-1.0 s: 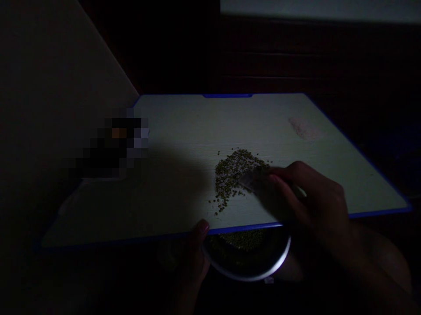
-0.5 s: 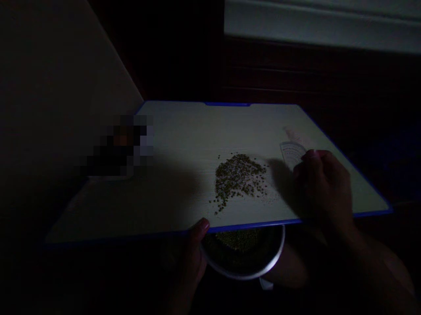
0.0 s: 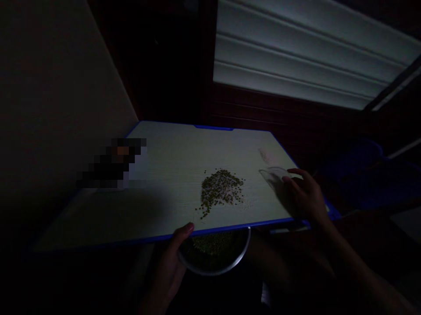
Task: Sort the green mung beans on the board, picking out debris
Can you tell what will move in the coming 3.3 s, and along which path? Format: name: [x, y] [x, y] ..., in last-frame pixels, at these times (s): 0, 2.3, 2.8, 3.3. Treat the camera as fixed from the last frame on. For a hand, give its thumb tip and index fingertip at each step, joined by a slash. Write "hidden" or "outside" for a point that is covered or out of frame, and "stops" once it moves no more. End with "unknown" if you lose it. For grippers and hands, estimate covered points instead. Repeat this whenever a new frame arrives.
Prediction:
clear plastic protractor: [276, 174] [248, 166] [249, 168] [250, 180]
right hand: [286, 178]/[286, 174] [253, 171]/[251, 164] [257, 172]/[256, 164] [256, 183]/[254, 175]

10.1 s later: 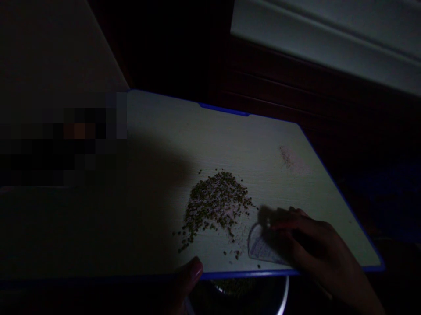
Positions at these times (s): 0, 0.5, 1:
clear plastic protractor: [265, 244] [254, 254] [250, 236]
right hand: [280, 238]/[270, 235] [276, 245]/[265, 238] [272, 237]/[259, 223]

